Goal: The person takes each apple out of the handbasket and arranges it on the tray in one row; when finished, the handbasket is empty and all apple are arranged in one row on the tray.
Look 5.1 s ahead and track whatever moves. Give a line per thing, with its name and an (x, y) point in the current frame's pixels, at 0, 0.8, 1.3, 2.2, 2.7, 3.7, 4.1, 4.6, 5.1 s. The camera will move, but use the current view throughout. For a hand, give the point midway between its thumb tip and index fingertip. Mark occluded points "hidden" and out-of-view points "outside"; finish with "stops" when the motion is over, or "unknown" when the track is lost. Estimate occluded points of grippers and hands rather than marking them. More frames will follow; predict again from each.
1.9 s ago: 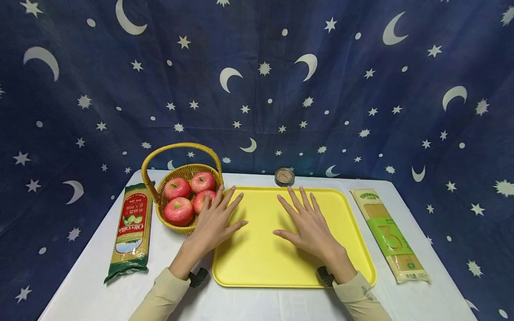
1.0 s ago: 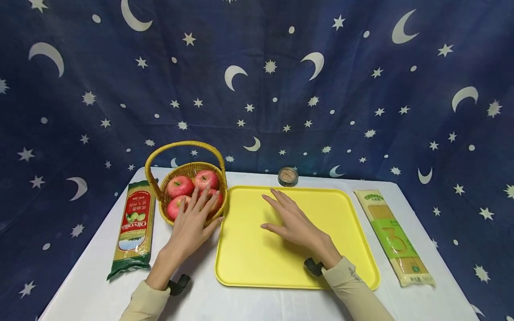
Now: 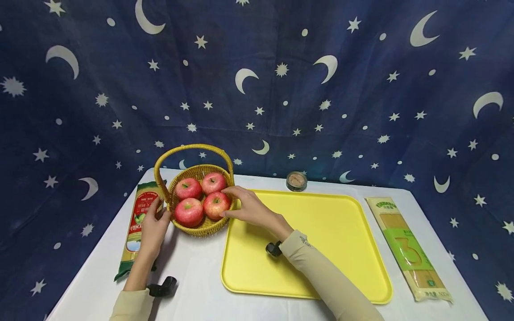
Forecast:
red apple: (216, 205) (214, 205) (213, 204) (237, 201) (254, 200) (253, 211) stops
right hand: (222, 205) (212, 207) (212, 204) (237, 200) (253, 201) (251, 209) (245, 203) (219, 202) (201, 203)

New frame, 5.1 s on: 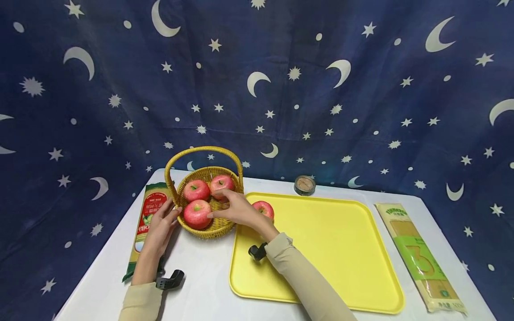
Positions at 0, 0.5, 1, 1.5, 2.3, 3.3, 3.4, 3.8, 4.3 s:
red apple: (198, 214) (198, 214) (198, 215) (199, 212) (233, 210) (289, 210) (290, 213) (290, 214) (288, 217)
right hand: (210, 205) (199, 211) (198, 213) (199, 211) (234, 210) (291, 211) (292, 212) (292, 214) (291, 217)

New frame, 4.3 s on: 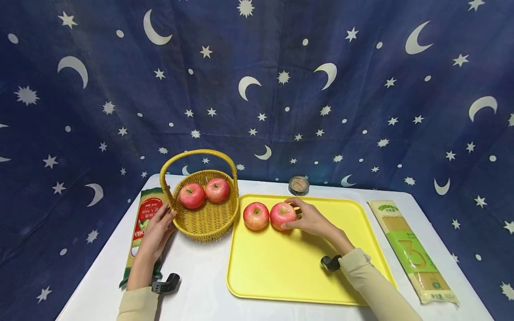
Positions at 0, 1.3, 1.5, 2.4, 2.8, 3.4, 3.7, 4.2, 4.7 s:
red apple: (217, 190) (217, 190) (217, 190) (215, 191) (212, 191) (212, 202) (211, 206) (210, 206) (223, 203)
right hand: (285, 216) (262, 198) (251, 199) (208, 195) (205, 193) (207, 203) (207, 206) (209, 205) (222, 201)

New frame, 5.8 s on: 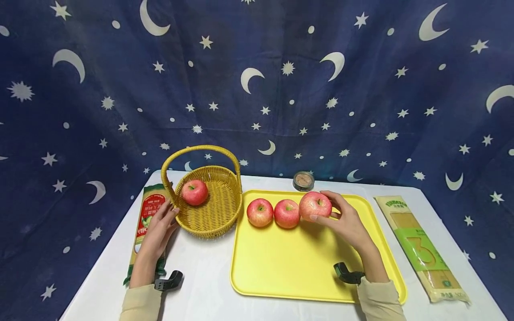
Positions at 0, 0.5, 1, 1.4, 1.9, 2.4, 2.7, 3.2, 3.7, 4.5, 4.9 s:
red apple: (315, 207) (319, 215) (316, 218) stops
red apple: (194, 193) (194, 193) (194, 193) (194, 193) (194, 193) (194, 193) (194, 193) (194, 193) (194, 193) (193, 196) (194, 207)
right hand: (318, 204) (322, 212) (318, 216) (317, 215) (315, 210) (284, 196) (262, 194) (223, 195) (204, 188) (191, 196) (194, 209)

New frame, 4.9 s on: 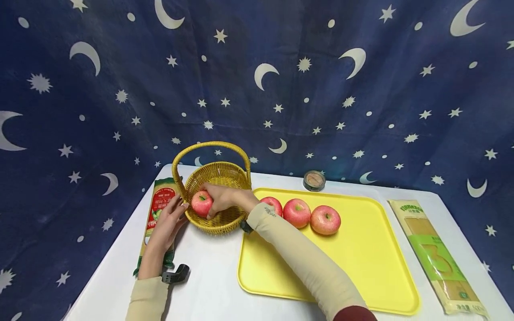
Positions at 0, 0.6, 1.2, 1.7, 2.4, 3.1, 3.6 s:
red apple: (203, 203) (208, 210) (223, 206) (241, 207) (290, 203) (348, 209) (359, 222)
right hand: (203, 205) (206, 213) (219, 205) (237, 207) (289, 202) (349, 207) (362, 219)

